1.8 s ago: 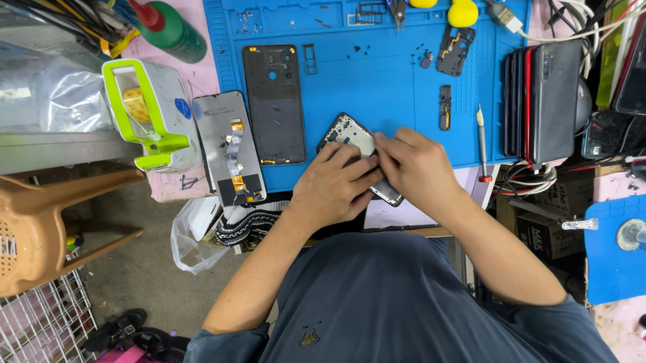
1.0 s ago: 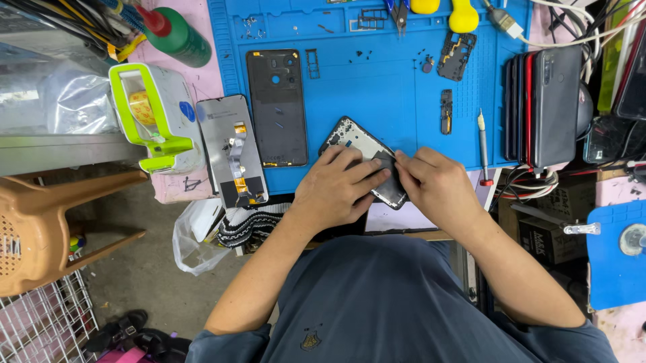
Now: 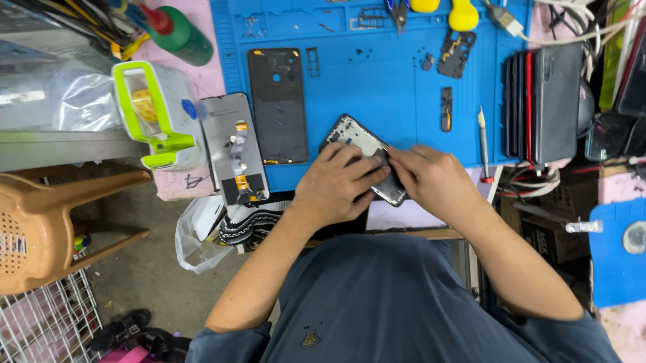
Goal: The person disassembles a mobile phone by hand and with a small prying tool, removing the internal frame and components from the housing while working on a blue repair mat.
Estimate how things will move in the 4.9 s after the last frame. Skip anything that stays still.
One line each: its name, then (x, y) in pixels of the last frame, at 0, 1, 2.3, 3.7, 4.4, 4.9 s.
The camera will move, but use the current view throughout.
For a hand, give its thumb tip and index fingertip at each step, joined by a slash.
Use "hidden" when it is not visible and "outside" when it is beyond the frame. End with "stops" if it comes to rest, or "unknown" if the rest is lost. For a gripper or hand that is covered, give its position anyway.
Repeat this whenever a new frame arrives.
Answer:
silver and black phone mid-frame: (363, 160) (363, 159) (363, 157) (373, 164) (368, 155) (389, 199)
left hand: (368, 192)/(383, 169) (369, 192)/(381, 174) (369, 190)/(379, 174) (379, 183)/(384, 165) (370, 180)/(368, 195) (367, 217)/(350, 220)
right hand: (395, 163)/(388, 148) (372, 142)/(364, 129) (358, 131)/(353, 120) (413, 173)/(414, 157) (405, 161)/(410, 147) (417, 170)/(420, 146)

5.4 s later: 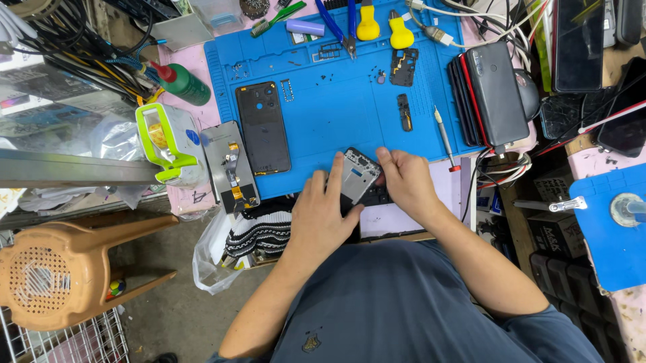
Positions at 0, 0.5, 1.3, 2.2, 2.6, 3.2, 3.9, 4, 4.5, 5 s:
silver and black phone mid-frame: (350, 185) (331, 174) stops
green-handled pry tool: (376, 166) (373, 172) (368, 173) (365, 164) (364, 161) hidden hidden hidden hidden (375, 168)
left hand: (360, 211)/(336, 154) (343, 198)/(313, 147) (342, 197)/(312, 148) (341, 196)/(311, 146) (341, 193)/(311, 144) (342, 194)/(313, 144) stops
right hand: (378, 150)/(379, 172) (376, 184)/(368, 162) (365, 183)/(364, 166) (367, 175)/(363, 162) (364, 168)/(357, 155) (352, 159)/(344, 150) (343, 153)/(340, 145) (344, 155)/(341, 146) (348, 152)/(339, 143) (375, 175)/(371, 163)

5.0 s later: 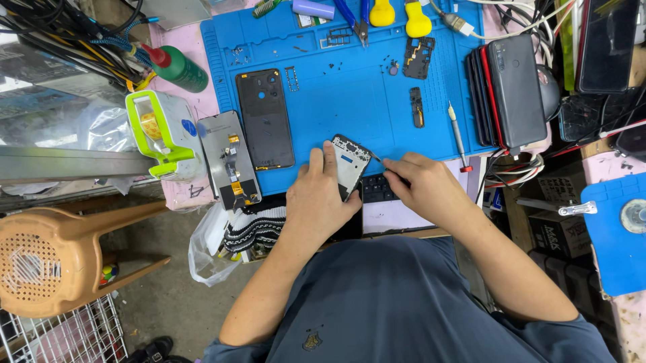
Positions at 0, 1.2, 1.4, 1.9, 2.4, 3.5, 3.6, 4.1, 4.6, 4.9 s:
green-handled pry tool: (389, 168) hidden hidden (351, 129) (389, 139) (384, 161) hidden hidden hidden hidden
right hand: (388, 176)/(385, 163) (368, 156)/(366, 146) (368, 157)/(365, 146) (373, 133)/(355, 125) (397, 146)/(392, 136) (380, 165)/(373, 150) (379, 161)/(369, 148) (376, 157)/(366, 144) (369, 149)/(358, 140) (354, 140)/(342, 131)

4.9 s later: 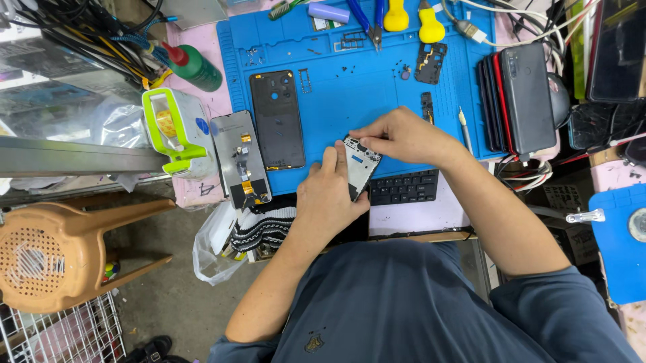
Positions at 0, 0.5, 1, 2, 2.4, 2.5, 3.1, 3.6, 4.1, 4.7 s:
silver and black phone mid-frame: (351, 171) (367, 178) (379, 223) (391, 250) (398, 258) (400, 262) (399, 271) (395, 272) (384, 248) (356, 213)
green-handled pry tool: hidden (421, 157) (439, 159) (453, 198) (460, 216) (465, 211) (503, 202) (451, 203) (446, 180) (469, 176)
left hand: (364, 195)/(335, 140) (388, 207)/(343, 144) (373, 208)/(360, 165) (385, 237)/(371, 193) (388, 243)/(378, 197) (389, 245)/(381, 198) (389, 249)/(382, 200) (394, 251)/(392, 187) (352, 204)/(357, 163) (373, 224)/(358, 178)
right hand: (362, 142)/(350, 133) (397, 165)/(399, 150) (420, 158)/(408, 167) (421, 195)/(423, 186) (434, 193)/(440, 192) (441, 191)/(437, 193) (486, 190)/(473, 198) (419, 219)/(415, 197) (422, 177)/(421, 178) (449, 158)/(438, 169)

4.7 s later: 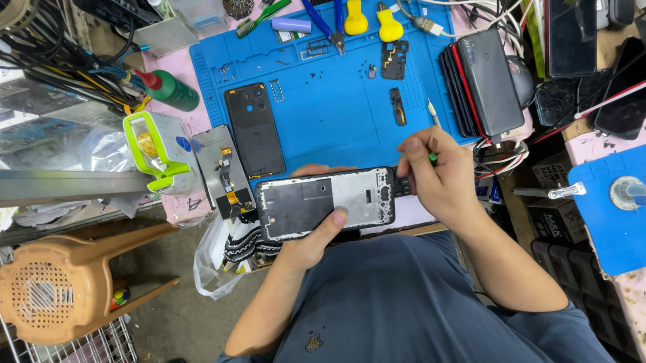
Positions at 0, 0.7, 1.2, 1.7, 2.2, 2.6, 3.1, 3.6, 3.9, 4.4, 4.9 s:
silver and black phone mid-frame: (326, 204) (328, 207) (321, 161) (316, 152) (320, 153) (319, 154) (322, 154) (323, 153) (323, 153) stops
green-handled pry tool: (432, 156) (406, 187) (382, 168) (375, 176) (381, 188) (376, 189) (384, 182) (381, 179) (379, 177) hidden hidden
left hand: (343, 211)/(325, 170) (345, 218)/(328, 173) (334, 171)/(327, 157) (324, 159)/(272, 130) (327, 160)/(280, 129) (326, 161)/(272, 130) (327, 160)/(282, 127) stops
right hand: (410, 141)/(403, 154) (396, 181)/(392, 174) (390, 175)/(378, 159) (373, 188)/(371, 168) (397, 194)/(388, 197) (373, 197)/(381, 183) (377, 186)/(378, 170) (375, 184)/(374, 171) (374, 182)/(372, 173) (344, 153)/(342, 153) (359, 161)/(358, 161)

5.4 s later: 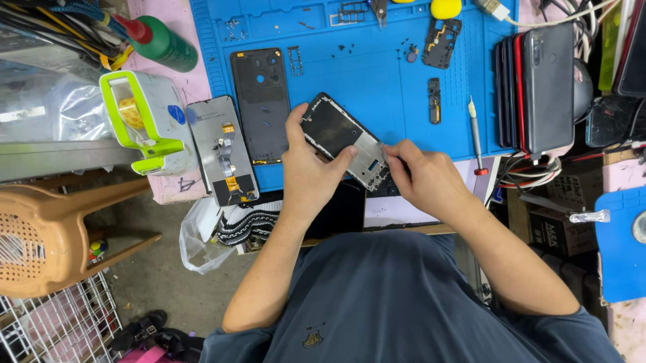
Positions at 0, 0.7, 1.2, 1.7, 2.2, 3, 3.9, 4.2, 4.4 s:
right hand: (390, 159)/(391, 150) (389, 158)/(394, 155) (392, 160)/(393, 156) (391, 159)/(393, 155) (380, 149)/(384, 146) (340, 108)/(345, 106) (350, 119)/(354, 113) stops

